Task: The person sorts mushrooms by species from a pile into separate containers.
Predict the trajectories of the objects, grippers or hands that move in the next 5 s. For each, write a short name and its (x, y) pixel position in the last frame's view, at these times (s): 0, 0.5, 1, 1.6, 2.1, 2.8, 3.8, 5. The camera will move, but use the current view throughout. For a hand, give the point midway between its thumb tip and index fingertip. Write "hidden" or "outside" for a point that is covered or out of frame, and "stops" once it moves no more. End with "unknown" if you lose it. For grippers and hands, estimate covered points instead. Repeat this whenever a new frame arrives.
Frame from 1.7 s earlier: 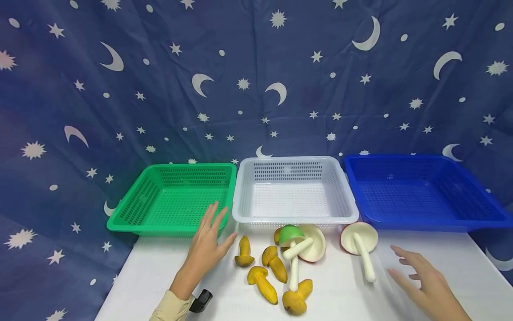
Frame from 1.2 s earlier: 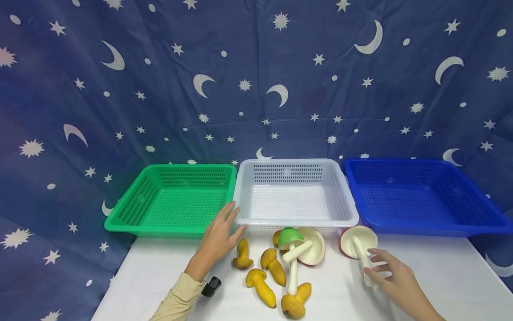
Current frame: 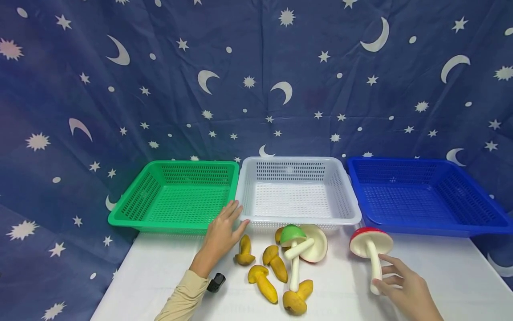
red-capped mushroom with white stem: (373, 252) (386, 243) (393, 228) (398, 205) (395, 190) (386, 186) (376, 190) (378, 192)
right hand: (372, 267) (384, 261) (392, 245) (399, 223) (396, 207) (389, 199) (377, 201) (377, 199)

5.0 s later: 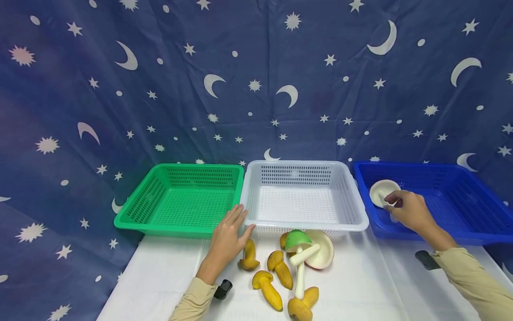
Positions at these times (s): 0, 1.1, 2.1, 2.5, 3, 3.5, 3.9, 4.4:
red-capped mushroom with white stem: (315, 249) (315, 249) (315, 249) (315, 249) (315, 254) (315, 254) (320, 255) (331, 255)
right hand: (385, 204) (365, 226) (337, 243) (327, 243) (326, 244) (326, 248) (330, 247) (342, 244)

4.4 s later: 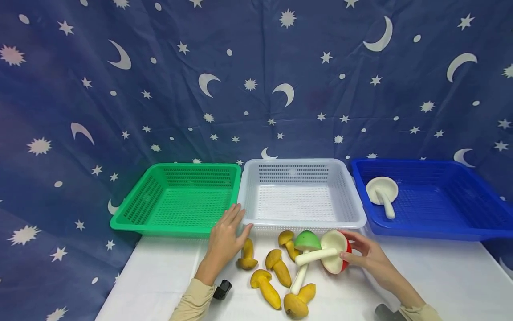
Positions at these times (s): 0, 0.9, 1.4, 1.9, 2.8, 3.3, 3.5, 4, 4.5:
red-capped mushroom with white stem: (329, 253) (355, 249) (369, 241) (387, 227) (420, 208) (432, 203) (434, 203) (433, 206) (431, 211)
right hand: (339, 243) (367, 238) (381, 230) (399, 217) (432, 194) (442, 191) (442, 192) (438, 196) (432, 203)

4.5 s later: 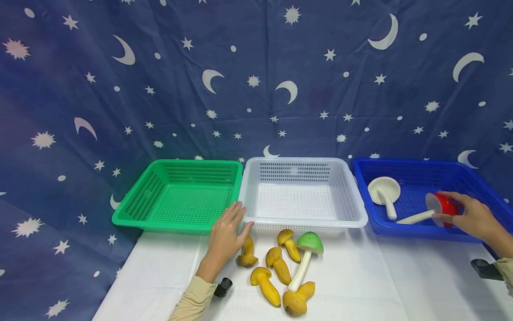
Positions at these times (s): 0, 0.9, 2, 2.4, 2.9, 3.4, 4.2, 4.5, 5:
right hand: (435, 204) (439, 207) (403, 215) (371, 234) (340, 258) (313, 278) (301, 298) stops

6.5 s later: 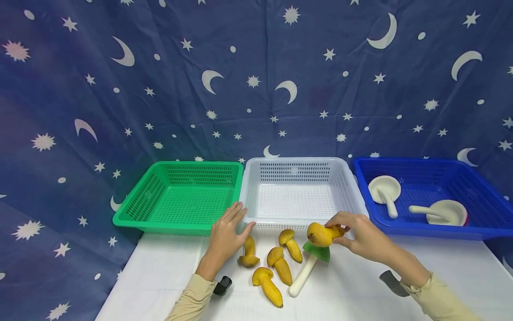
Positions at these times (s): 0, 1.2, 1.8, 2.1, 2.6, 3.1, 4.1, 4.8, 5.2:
yellow-brown mushroom: (324, 235) (322, 208) (322, 208) (321, 209) (323, 215) stops
right hand: (328, 236) (326, 210) (327, 211) (325, 211) (325, 213) (325, 211) (319, 217) (309, 233) (300, 242)

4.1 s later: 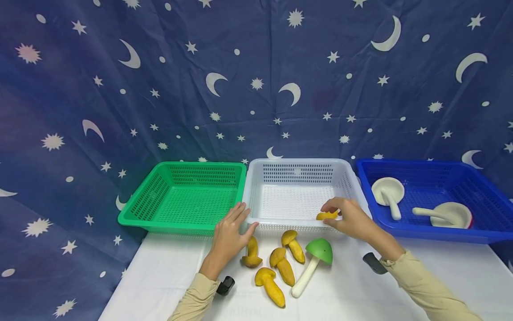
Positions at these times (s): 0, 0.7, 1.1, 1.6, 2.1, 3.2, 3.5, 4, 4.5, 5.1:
yellow-brown mushroom: (282, 266) (282, 266) (282, 266) (282, 266) (282, 266) (283, 254) (289, 248) (296, 240) (303, 228) (303, 212)
right hand: (321, 218) (311, 234) (303, 243) (290, 254) (279, 262) (284, 254) (289, 248) (297, 238) (302, 226) (303, 211)

